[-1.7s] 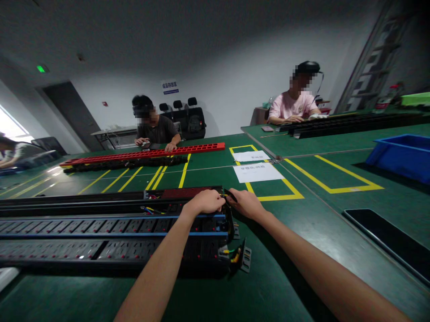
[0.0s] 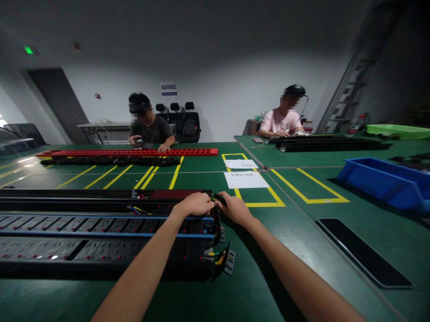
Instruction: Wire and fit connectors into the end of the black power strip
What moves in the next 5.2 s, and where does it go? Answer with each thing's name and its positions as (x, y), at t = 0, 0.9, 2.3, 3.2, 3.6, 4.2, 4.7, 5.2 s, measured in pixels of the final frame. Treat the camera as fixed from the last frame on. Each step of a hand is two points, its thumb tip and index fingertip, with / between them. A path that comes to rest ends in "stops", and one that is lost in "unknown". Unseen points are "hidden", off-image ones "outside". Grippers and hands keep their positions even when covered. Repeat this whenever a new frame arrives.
black end cap with grey terminals: (228, 260) (228, 260) (253, 223) (260, 218) stops
black end cap with grey terminals: (221, 233) (221, 233) (221, 233) (221, 233) (221, 233) (221, 233) (223, 234) (241, 219)
right hand: (217, 201)/(218, 196) (243, 215)/(241, 217) (252, 214)/(253, 211) (252, 221)/(259, 212) (252, 218)/(258, 206) (225, 252)/(216, 227) (230, 241)/(223, 227) (248, 224)/(244, 220)

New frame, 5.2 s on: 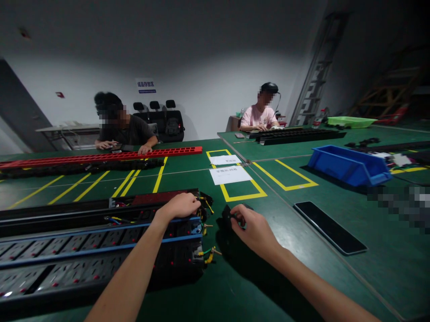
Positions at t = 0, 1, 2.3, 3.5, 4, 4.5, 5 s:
black end cap with grey terminals: (228, 216) (243, 208) (252, 206) (254, 206) (252, 206) (251, 205) (255, 204)
flat black cover plate: hidden hidden hidden hidden hidden (207, 204) (224, 208)
left hand: (199, 203)/(193, 216) (198, 204)/(193, 216) (197, 204)/(193, 216) (196, 206)/(194, 216) (198, 202)/(194, 209) (203, 206)/(199, 212) (221, 201)/(211, 209)
right hand: (234, 219)/(230, 216) (254, 206)/(247, 203) (248, 210)/(244, 201) (248, 212)/(248, 203) (248, 211)/(247, 203) (248, 211)/(247, 203) (229, 225)/(228, 195)

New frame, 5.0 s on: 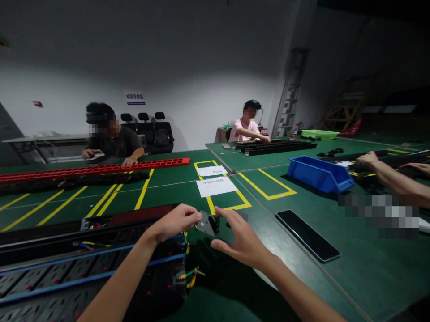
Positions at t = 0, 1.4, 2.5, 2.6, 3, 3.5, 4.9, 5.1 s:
flat black cover plate: (208, 224) (256, 202) (252, 209) (253, 209) (255, 209) (256, 208) hidden hidden
small black square plate: hidden (198, 215) (197, 216) (198, 216) (198, 216) (197, 214) (202, 208) (202, 207)
left hand: (204, 216)/(194, 226) (202, 212)/(194, 227) (201, 214)/(192, 227) (202, 214)/(192, 227) (201, 214)/(191, 227) (197, 207)/(189, 220) (198, 207)/(199, 211) (197, 205)/(198, 209)
right hand: (213, 241)/(212, 209) (256, 194)/(252, 195) (253, 204)/(254, 198) (254, 204)/(255, 199) (256, 203)/(258, 201) (258, 208)/(254, 202) (255, 208)/(256, 209) (255, 208)/(256, 209)

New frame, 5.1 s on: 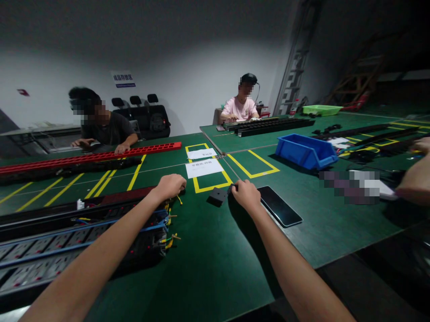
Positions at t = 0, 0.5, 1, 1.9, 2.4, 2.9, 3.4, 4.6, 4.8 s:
small black square plate: (183, 188) (196, 184) (208, 184) stops
yellow-green wire lead: (179, 200) (179, 200) (179, 200) (179, 200) (177, 200) (177, 204) (199, 203) stops
left hand: (180, 186)/(182, 190) (194, 181)/(194, 182) (204, 181)/(203, 182) (172, 187)/(170, 189) (173, 192)/(170, 195) (178, 197)/(176, 197) (171, 198)/(172, 199) (157, 202)/(158, 203) (159, 200)/(162, 198)

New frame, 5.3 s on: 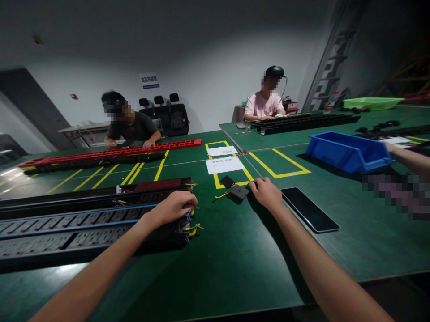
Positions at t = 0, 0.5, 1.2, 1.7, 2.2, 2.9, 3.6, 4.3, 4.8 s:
short yellow wire with copper terminal: (194, 207) (190, 206) (215, 212) (235, 216) stops
short green-yellow wire with copper terminal: (198, 226) (198, 226) (198, 226) (198, 226) (198, 226) (196, 225) (221, 221) (227, 211) (227, 211)
left hand: (193, 208)/(196, 208) (184, 208)/(186, 207) (240, 216)/(243, 219) (190, 224)/(194, 219) (195, 226)/(195, 229) (190, 224)/(190, 226) (215, 221)/(215, 220) (162, 193)/(154, 207) unknown
right hand: (251, 182)/(254, 185) (251, 182)/(254, 184) (252, 182)/(254, 184) (255, 180)/(256, 183) (255, 180)/(256, 184) (255, 181)/(256, 185) (253, 181)/(255, 183) (253, 180)/(256, 183) (253, 181)/(259, 176)

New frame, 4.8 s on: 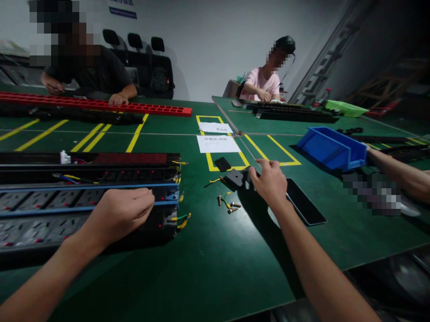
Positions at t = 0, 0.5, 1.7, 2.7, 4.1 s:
right hand: (252, 168)/(257, 162) (251, 167)/(250, 162) (234, 180)/(224, 180) (236, 190)/(232, 189) (233, 209)/(231, 213)

